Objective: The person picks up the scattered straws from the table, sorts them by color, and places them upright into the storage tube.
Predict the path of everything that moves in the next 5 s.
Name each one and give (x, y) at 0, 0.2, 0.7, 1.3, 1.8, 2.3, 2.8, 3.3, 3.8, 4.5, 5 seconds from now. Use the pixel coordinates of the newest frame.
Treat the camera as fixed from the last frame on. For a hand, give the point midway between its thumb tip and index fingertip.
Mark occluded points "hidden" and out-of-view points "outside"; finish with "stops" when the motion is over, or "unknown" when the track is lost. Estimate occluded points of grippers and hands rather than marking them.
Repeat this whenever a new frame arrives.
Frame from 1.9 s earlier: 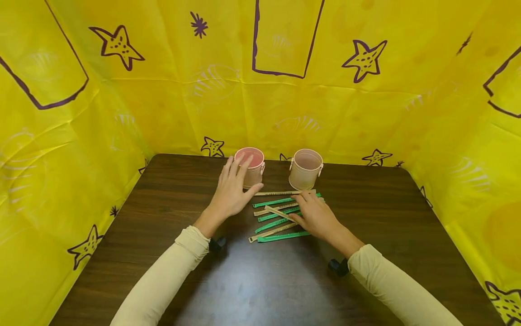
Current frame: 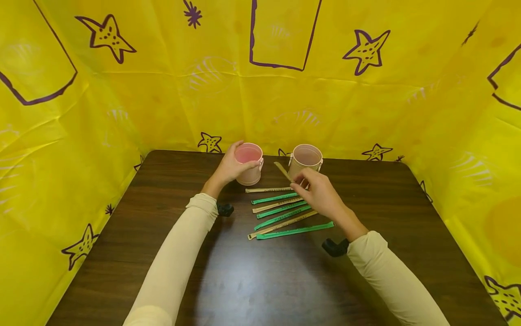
brown paper-wrapped straw: (292, 182) (300, 184) (303, 152) (281, 138) (265, 144) (263, 152) stops
brown paper-wrapped straw: (287, 203) (287, 203) (287, 203) (287, 203) (287, 203) (287, 203) (287, 203) (287, 203) (286, 203) (287, 202) (291, 177)
right hand: (290, 186) (294, 178) (302, 147) (282, 135) (265, 141) (264, 149) (274, 169) (280, 197) (278, 202) (276, 202) (284, 176)

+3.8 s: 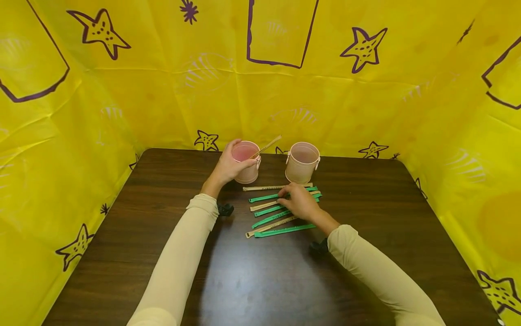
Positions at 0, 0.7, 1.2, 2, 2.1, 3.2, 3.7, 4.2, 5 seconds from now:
brown paper-wrapped straw: (284, 201) (285, 201) (289, 175) (293, 140) (294, 133) (262, 148) stops
right hand: (275, 200) (274, 200) (282, 174) (292, 136) (291, 130) (258, 145) (257, 150) (265, 165) (269, 190)

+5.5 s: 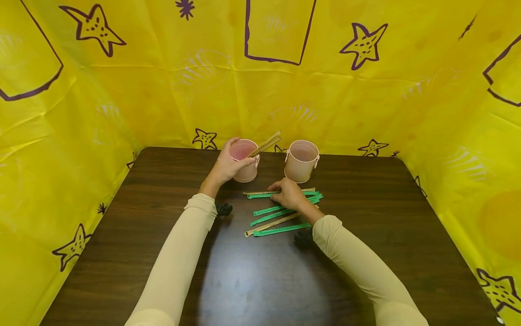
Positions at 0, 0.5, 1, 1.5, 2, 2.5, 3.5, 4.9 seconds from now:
brown paper-wrapped straw: (279, 192) (278, 192) (280, 178) (290, 148) (286, 138) (267, 143) (261, 144) (261, 144)
right hand: (267, 195) (266, 195) (268, 179) (285, 146) (282, 137) (262, 141) (257, 151) (276, 221)

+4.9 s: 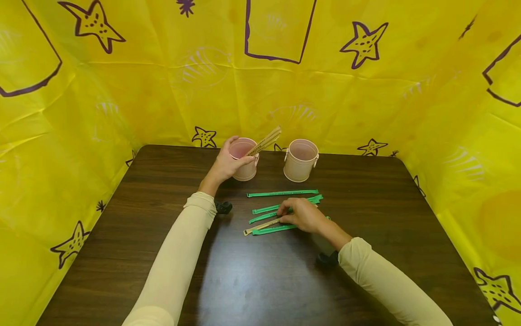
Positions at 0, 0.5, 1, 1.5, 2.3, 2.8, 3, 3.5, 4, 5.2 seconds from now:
brown paper-wrapped straw: (281, 219) (282, 220) (280, 216) (283, 192) (295, 150) (286, 142) (280, 141) (263, 141) (261, 142) (260, 144)
right hand: (276, 220) (276, 224) (277, 217) (278, 192) (288, 150) (280, 141) (272, 139) (255, 143) (252, 145) (287, 221)

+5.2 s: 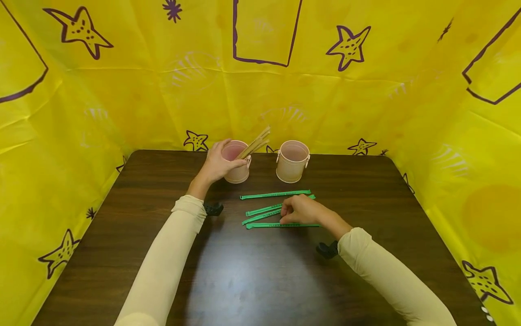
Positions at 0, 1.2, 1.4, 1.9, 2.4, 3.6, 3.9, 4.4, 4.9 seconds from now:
green paper-wrapped straw: (285, 225) (286, 225) (286, 225) (287, 225) (287, 224) (314, 210) (320, 186) (342, 141) (314, 145)
left hand: (234, 150) (301, 150) (299, 145) (297, 149) (295, 151) stops
right hand: (279, 222) (282, 230) (282, 230) (283, 230) (282, 229) (307, 214) (316, 189) (333, 141) (306, 145)

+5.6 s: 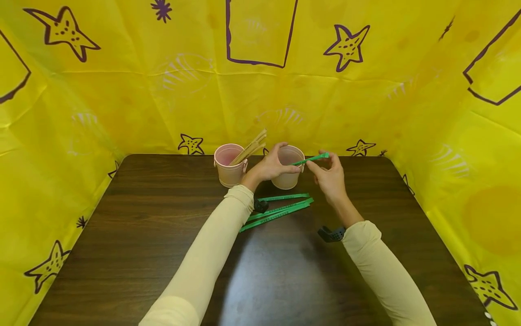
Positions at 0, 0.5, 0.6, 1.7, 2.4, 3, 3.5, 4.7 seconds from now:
green paper-wrapped straw: (276, 216) (276, 216) (276, 216) (284, 226) (299, 199) (325, 158) (334, 146) (305, 159)
right hand: (311, 156) (287, 192) (282, 198) (278, 229) (293, 201) (318, 159) (331, 142) (309, 144)

